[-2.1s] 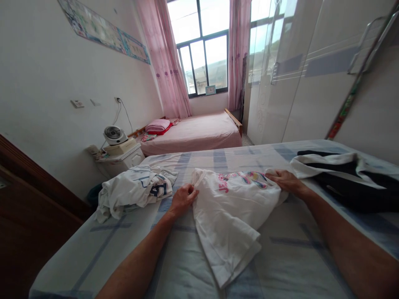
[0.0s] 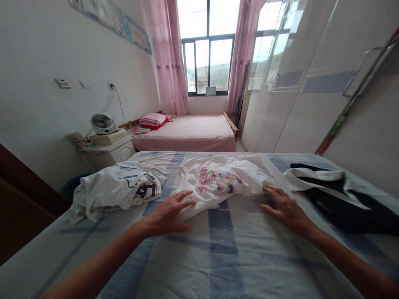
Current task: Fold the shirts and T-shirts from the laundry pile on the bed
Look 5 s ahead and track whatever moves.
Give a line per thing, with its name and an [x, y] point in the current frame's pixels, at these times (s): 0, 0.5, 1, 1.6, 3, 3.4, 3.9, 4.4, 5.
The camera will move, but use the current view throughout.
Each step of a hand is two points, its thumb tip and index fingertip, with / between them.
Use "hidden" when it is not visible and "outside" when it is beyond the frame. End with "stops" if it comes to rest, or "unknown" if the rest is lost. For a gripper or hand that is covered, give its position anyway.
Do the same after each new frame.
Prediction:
white T-shirt with colorful bear print: [221, 183] [230, 171] [250, 245] [245, 244] [222, 199] [221, 203] [222, 195] [234, 227] [230, 222]
left hand: [189, 226]/[197, 204] [187, 166]/[186, 171] [171, 195]/[172, 206] [208, 185]/[202, 186] [186, 148]/[185, 145] [152, 288]/[173, 238] [166, 212]/[171, 213] [169, 240]/[173, 241] [178, 172]/[175, 178]

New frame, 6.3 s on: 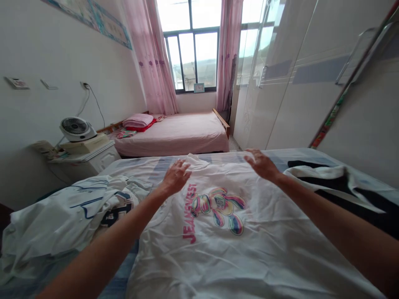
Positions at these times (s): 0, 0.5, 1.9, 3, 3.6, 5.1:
white T-shirt with colorful bear print: [228, 216] [228, 216] [232, 217] [225, 233] [225, 233] [223, 221]
left hand: [189, 172]/[189, 165] [182, 192]/[182, 183] unknown
right hand: [245, 158]/[245, 152] [271, 187]/[268, 178] [350, 227]/[343, 232] [266, 189]/[265, 180] [239, 195]/[236, 180] [183, 161]/[184, 158]

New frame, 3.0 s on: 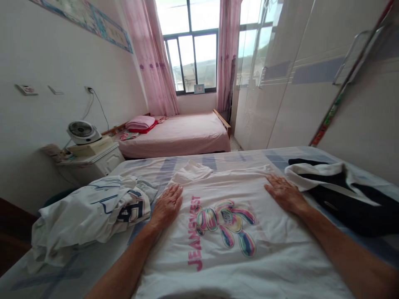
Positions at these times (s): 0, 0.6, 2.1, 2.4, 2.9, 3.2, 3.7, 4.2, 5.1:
white T-shirt with colorful bear print: [231, 228] [231, 228] [228, 216] [228, 221] [228, 221] [228, 221] [232, 224] stops
left hand: [181, 197]/[182, 188] [186, 200]/[183, 188] stops
right hand: [268, 186]/[267, 177] [242, 191]/[239, 177] [187, 161]/[188, 158] [190, 199]/[183, 185] [215, 185]/[212, 176] [253, 161]/[253, 156] [267, 167]/[266, 170] [266, 167]/[267, 170] [268, 161]/[267, 160]

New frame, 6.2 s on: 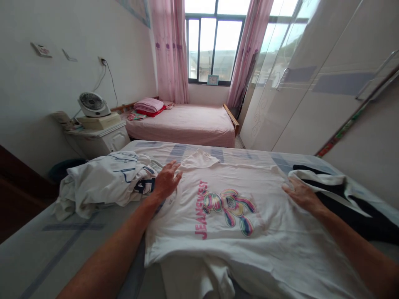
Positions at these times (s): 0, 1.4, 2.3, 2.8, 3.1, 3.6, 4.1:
white T-shirt with colorful bear print: [231, 216] [234, 215] [235, 135] [237, 199] [238, 206] [236, 210] [233, 187]
left hand: [181, 173]/[181, 166] [186, 176]/[187, 168] [161, 123]/[160, 101] [173, 209]/[174, 194] [167, 217]/[171, 200] [165, 223]/[169, 212] [185, 168]/[183, 164]

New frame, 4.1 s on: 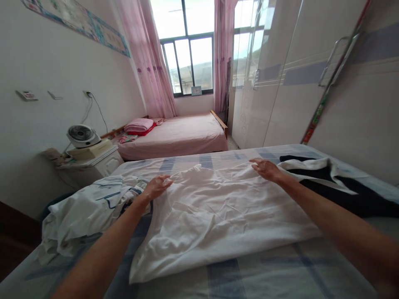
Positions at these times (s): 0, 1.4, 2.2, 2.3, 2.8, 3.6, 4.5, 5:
white T-shirt with colorful bear print: [221, 216] [221, 216] [221, 216] [221, 216] [221, 216] [221, 216] [223, 187] [220, 188]
left hand: [173, 182]/[172, 178] [183, 166]/[184, 158] [194, 211]/[191, 197] [189, 211]/[187, 197] [176, 208]/[175, 197] [180, 200]/[180, 190] [179, 190]/[179, 183] [179, 190]/[179, 180]
right hand: [253, 166]/[248, 162] [248, 153]/[250, 145] [275, 200]/[272, 188] [274, 201]/[271, 188] [273, 199]/[272, 187] [232, 202]/[230, 190] [209, 198]/[213, 198] [204, 197]/[209, 199]

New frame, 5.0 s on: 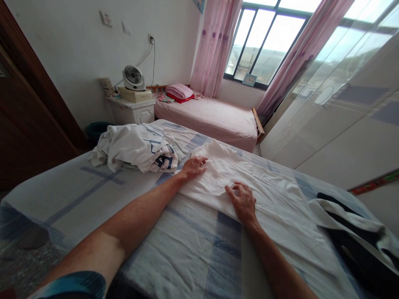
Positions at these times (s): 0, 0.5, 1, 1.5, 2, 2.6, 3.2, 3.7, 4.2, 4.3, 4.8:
white T-shirt with colorful bear print: [246, 187] [245, 187] [244, 187] [245, 186] [246, 189] [246, 189] [246, 190] [246, 190] [240, 193] [240, 194] [247, 191]
left hand: [204, 168]/[208, 159] [201, 167]/[207, 166] [198, 166]/[203, 169] [202, 164]/[209, 165] [217, 182]/[220, 181] [215, 179]/[217, 182] [216, 178]/[213, 168] [210, 159]/[208, 151] [209, 145]/[207, 143] [211, 145]/[209, 142] [218, 140]/[215, 140]
right hand: [228, 187]/[230, 191] [231, 188]/[229, 186] [232, 194]/[227, 193] [231, 195]/[226, 194] [227, 189]/[228, 191] [231, 190]/[229, 192] [217, 199]/[219, 185] [268, 186]/[268, 176] [291, 181]/[286, 182] [291, 182]/[288, 184] [304, 178]/[301, 176]

